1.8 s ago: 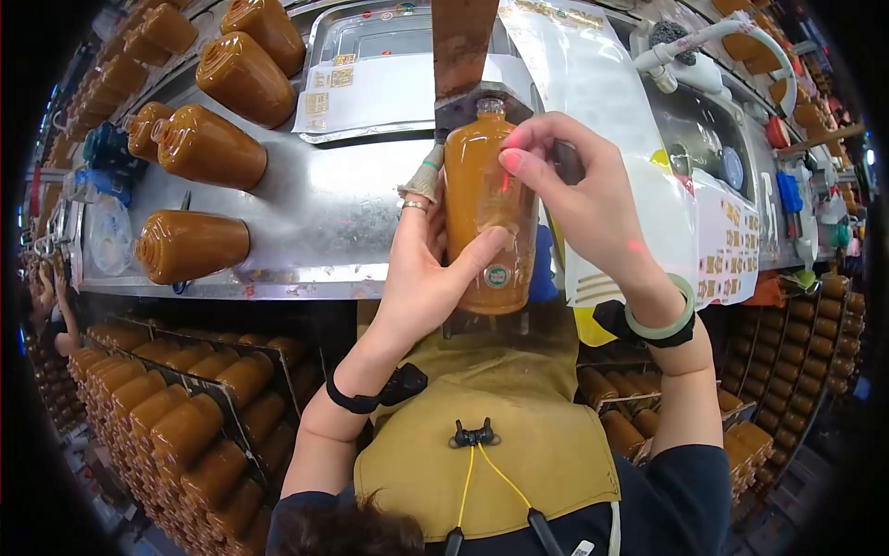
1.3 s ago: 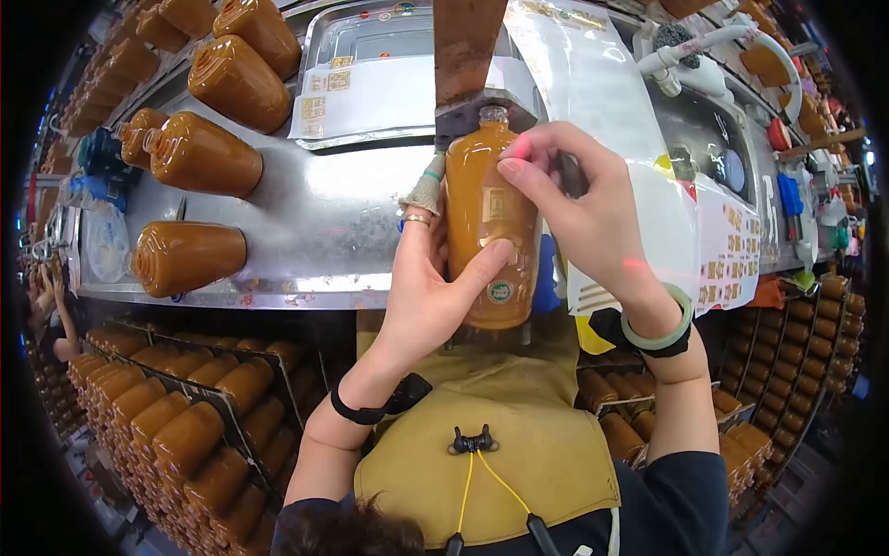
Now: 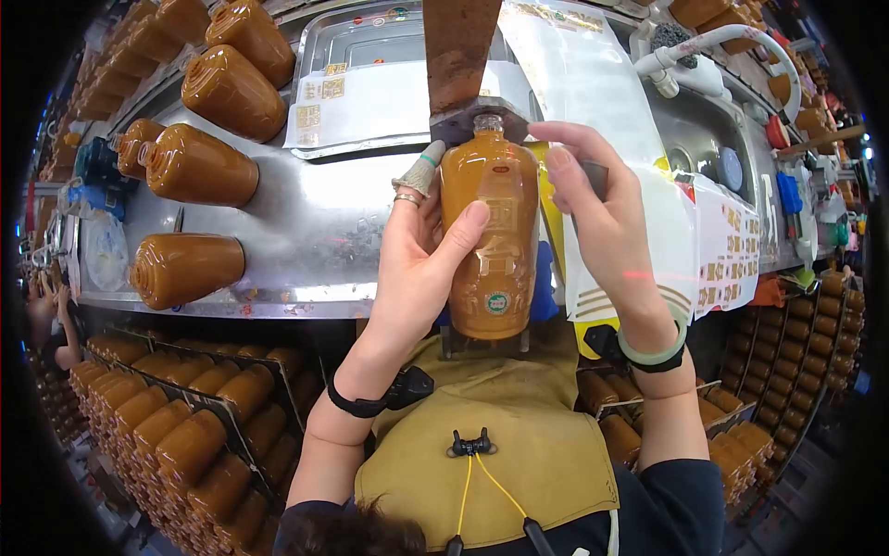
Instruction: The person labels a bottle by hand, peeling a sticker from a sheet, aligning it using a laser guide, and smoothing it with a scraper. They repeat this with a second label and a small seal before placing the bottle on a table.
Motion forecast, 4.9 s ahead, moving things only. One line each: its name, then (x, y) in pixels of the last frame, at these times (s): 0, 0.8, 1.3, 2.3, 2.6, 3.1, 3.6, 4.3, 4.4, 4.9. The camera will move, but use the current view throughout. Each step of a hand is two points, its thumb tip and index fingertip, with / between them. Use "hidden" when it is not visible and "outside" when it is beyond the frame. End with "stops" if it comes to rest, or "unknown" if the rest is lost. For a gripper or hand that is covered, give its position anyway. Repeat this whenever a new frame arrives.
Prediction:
dark flat scraper: (592, 181) (568, 177) (567, 177) (570, 182) (556, 232) (547, 244) (551, 232) (510, 274) (511, 311) (560, 213)
left hand: (482, 205)/(445, 148) (482, 165)/(457, 134) (481, 163)/(463, 134) (451, 175)/(450, 145) (492, 241)/(448, 167) (503, 257)/(446, 169) (502, 247)/(452, 169) (428, 240)/(413, 178) (408, 228)/(418, 173) (486, 249)/(458, 183)
right hand: (541, 158)/(534, 136) (514, 167)/(518, 146) (508, 169)/(516, 146) (526, 186)/(531, 136) (513, 252)/(535, 188) (513, 257)/(531, 188) (528, 247)/(526, 195) (532, 320)/(514, 312) (529, 344)/(508, 339) (561, 208)/(585, 167)

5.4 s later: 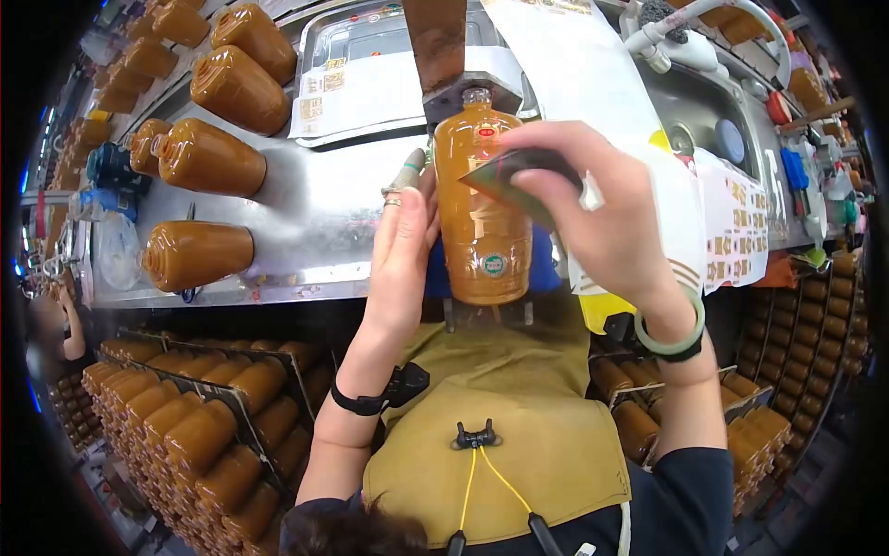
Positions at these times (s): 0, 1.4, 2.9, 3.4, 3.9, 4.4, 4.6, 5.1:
dark flat scraper: (514, 181) (446, 90) (579, 156) (538, 182) (483, 217) (509, 270) (532, 275) (503, 274)
long clear label with gold characters: (490, 207) (489, 198) (494, 197) (489, 192) (468, 196) (462, 190) (473, 190) hidden
left hand: (406, 186)/(422, 157) (283, 198)/(356, 115) (491, 273)/(489, 172) (347, 189)/(402, 130) (486, 286)/(435, 203) (481, 277)/(436, 201) (478, 282)/(440, 207) (483, 274)/(438, 209)
right hand: (524, 180)/(515, 140) (471, 97)/(460, 71) (586, 150)/(592, 120) (478, 274)/(447, 270) (506, 224)/(493, 219) (527, 301)/(509, 304) (545, 306)/(530, 295) (522, 272)/(519, 258)

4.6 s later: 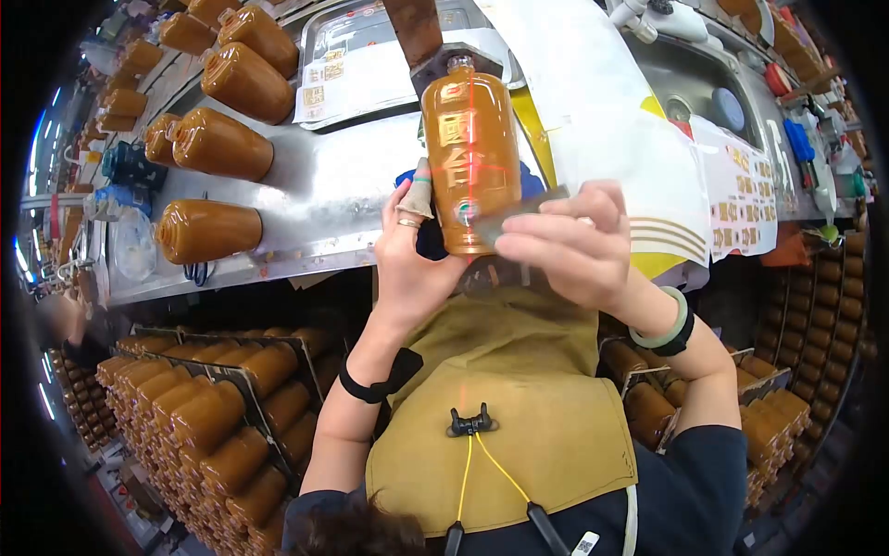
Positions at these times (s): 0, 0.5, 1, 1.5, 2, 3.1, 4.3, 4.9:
dark flat scraper: (514, 218) (485, 217) (575, 88) (558, 227) (595, 186) (541, 152) (537, 113) (534, 118)
small square gold label: hidden hidden hidden hidden (401, 106) (463, 128) (469, 132) (474, 132)
left hand: (472, 242)/(430, 169) (475, 231)/(423, 163) (388, 134)/(340, 97) (395, 116)/(379, 104) (384, 106)/(369, 65) (487, 247)/(433, 149) (431, 143)/(419, 116) (482, 175)/(441, 121)
right hand: (532, 252)/(511, 235) (505, 217)/(497, 198) (592, 81)/(592, 60) (489, 242)/(516, 182) (524, 177)/(538, 154) (484, 147)/(486, 141) (479, 110)/(494, 80) (466, 127)/(495, 87)

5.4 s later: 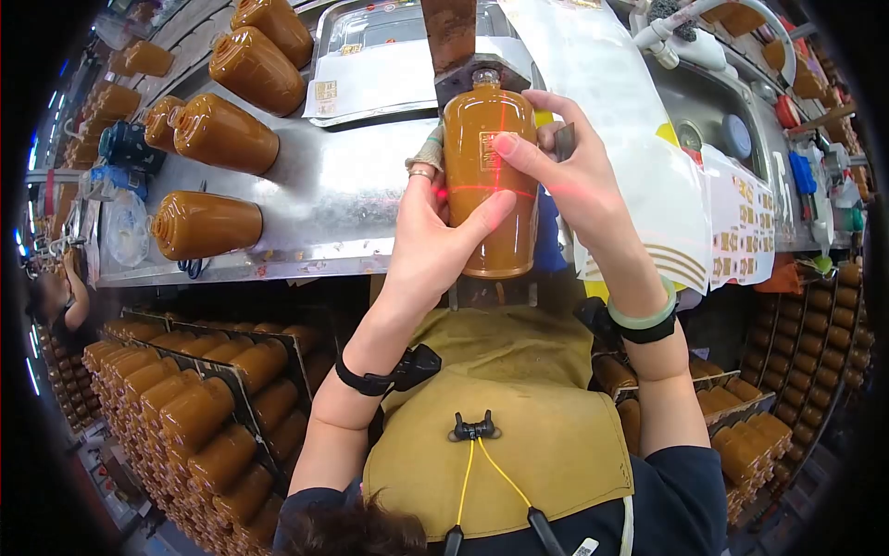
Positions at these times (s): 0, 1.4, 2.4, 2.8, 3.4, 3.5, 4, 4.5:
dark flat scraper: (563, 142) (565, 146) (564, 183) (565, 184) (543, 245) (530, 257) stops
left hand: (509, 198)/(470, 134) (494, 173)/(460, 121) (488, 146)/(461, 107) (487, 143)/(460, 103) (492, 165)/(456, 110) (494, 174)/(456, 110) (496, 181)/(454, 111) (498, 183)/(456, 111)
right hand: (495, 145)/(525, 103) (502, 152)/(523, 102) (507, 187)/(534, 124) (509, 189)/(533, 123) (546, 226)/(546, 196) (529, 237)/(531, 212) stops

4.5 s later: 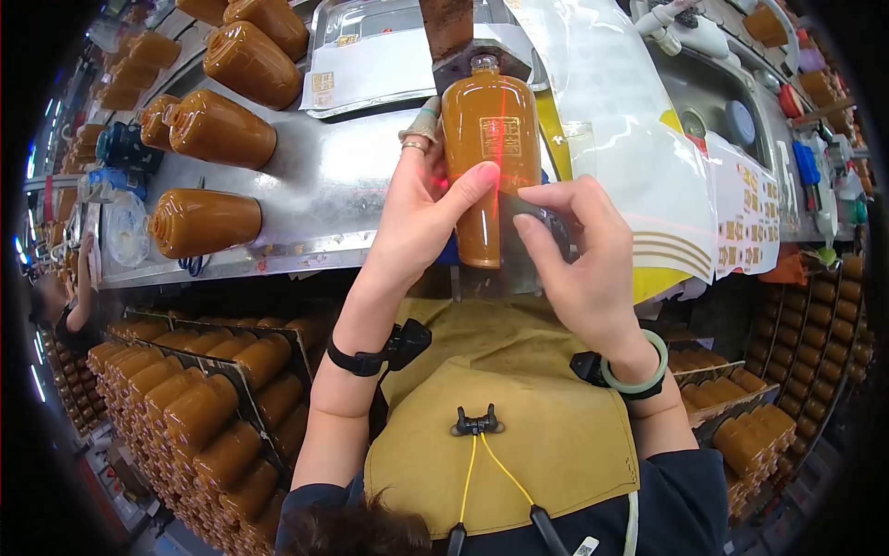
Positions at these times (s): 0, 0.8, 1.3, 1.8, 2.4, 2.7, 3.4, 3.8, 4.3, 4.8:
brown ceramic bottle: (492, 167) (495, 168) (493, 166) (494, 166) (492, 171) (492, 164) (494, 166) (493, 165) (503, 172) (646, 407)
dark flat scraper: (532, 240) (613, 196) (612, 186) (515, 160) (460, 146) (499, 153) (501, 70) (526, 25) (594, 11) (728, 407)
small square gold label: (500, 136) (524, 137) (496, 134) (498, 134) (498, 134) (498, 135) (523, 139) (493, 139) hidden hidden
left hand: (500, 170)/(455, 98) (492, 248)/(446, 169) (479, 253)/(445, 170) (482, 145)/(455, 98) (404, 110)/(454, 103) (366, 158)/(413, 144) (499, 254)/(429, 159) (489, 264)/(435, 158) (520, 157)/(496, 139) (604, 415)/(645, 309)
right hand: (529, 221)/(532, 195) (623, 182)/(618, 164) (621, 172)/(620, 142) (575, 170)/(557, 151) (486, 145)/(472, 126) (532, 177)/(511, 178) (543, 87)/(521, 78) (544, 45)/(534, 17) (564, 17)/outside (720, 417)/(720, 395)

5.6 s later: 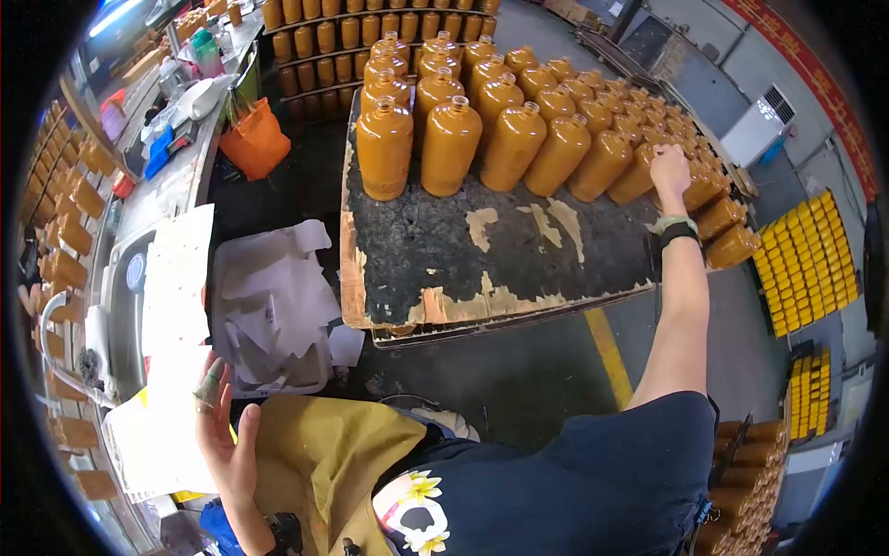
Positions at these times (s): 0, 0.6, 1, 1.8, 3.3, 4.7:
brown ceramic bottle: outside outside outside outside (212, 518) (190, 488)
dark flat scraper: (229, 307) (392, 96) (130, 457) outside (190, 438) hidden
right hand: (659, 149)/(660, 151) (360, 97)/(363, 84) (121, 455)/(111, 455) outside (201, 451)/(198, 446) (205, 448)/(199, 440)

